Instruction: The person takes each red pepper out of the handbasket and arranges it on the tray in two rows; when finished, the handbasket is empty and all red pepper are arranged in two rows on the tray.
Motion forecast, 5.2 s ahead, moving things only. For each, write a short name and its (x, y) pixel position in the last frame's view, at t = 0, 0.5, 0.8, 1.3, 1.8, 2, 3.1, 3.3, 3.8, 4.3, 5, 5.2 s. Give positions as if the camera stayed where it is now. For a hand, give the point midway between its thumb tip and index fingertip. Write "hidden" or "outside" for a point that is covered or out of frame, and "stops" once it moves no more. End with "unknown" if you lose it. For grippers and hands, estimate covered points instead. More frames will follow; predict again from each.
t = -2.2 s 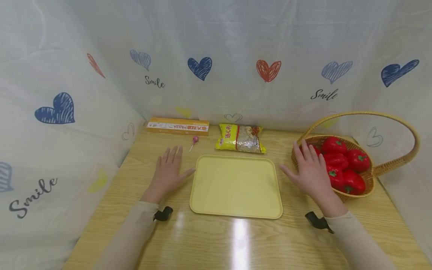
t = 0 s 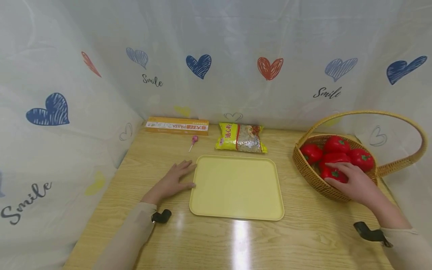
red bell pepper: (334, 175) (334, 176) (333, 175) (333, 173) (334, 172) (333, 171) (320, 169) (316, 170) (305, 171) (295, 170) (277, 169) (272, 169)
right hand: (326, 174) (328, 176) (328, 175) (329, 173) (331, 168) (331, 166) (317, 165) (314, 167) (302, 169) (291, 169) (274, 167) (268, 167)

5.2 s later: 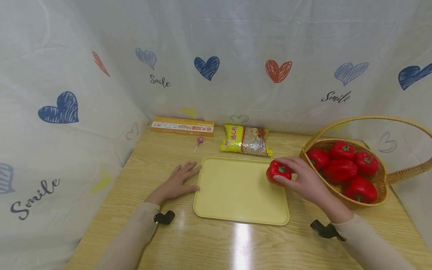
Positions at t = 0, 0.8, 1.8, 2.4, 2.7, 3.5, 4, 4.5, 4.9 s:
red bell pepper: (279, 173) (261, 171) (238, 168) (225, 165) (218, 163) (213, 162) stops
right hand: (274, 171) (255, 170) (231, 167) (217, 164) (211, 162) (206, 160) (206, 161) (207, 160) (210, 159)

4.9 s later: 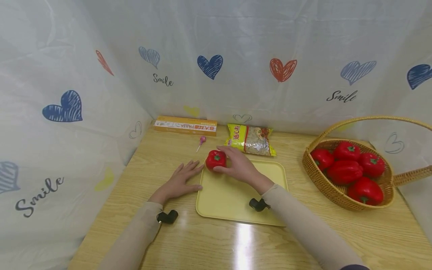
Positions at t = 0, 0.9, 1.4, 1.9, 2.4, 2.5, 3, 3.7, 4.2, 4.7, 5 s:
right hand: (213, 159) (227, 159) (235, 162) (244, 165) (254, 169) (257, 169) (272, 169) (295, 168) (314, 164) (328, 162) (332, 163)

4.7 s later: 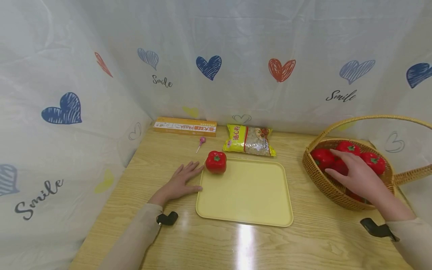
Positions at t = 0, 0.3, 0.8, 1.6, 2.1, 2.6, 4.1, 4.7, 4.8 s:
right hand: (328, 162) (332, 163) (336, 166) (337, 167) (337, 170) (339, 170) (346, 173) (338, 170) (338, 172)

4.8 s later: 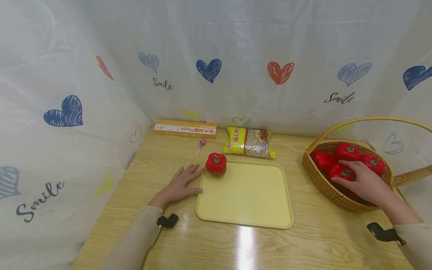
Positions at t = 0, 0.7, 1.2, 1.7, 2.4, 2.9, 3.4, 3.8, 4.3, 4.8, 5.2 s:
red bell pepper: (341, 174) (341, 176) (340, 175) (342, 173) (347, 173) (347, 171) (339, 173) (330, 175) (317, 178) (304, 177) (295, 175)
right hand: (337, 173) (335, 174) (335, 173) (337, 171) (343, 167) (342, 166) (335, 168) (326, 173) (313, 175) (299, 175) (290, 174)

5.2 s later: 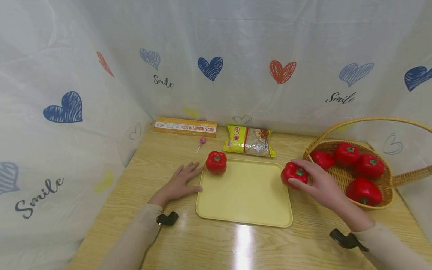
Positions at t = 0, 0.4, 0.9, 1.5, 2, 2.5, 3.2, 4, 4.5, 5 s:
red bell pepper: (295, 175) (286, 173) (276, 173) (266, 169) (255, 167) (248, 165) stops
right hand: (291, 173) (282, 171) (271, 171) (259, 166) (248, 163) (243, 162) (241, 160) (241, 160) (245, 160) (250, 161)

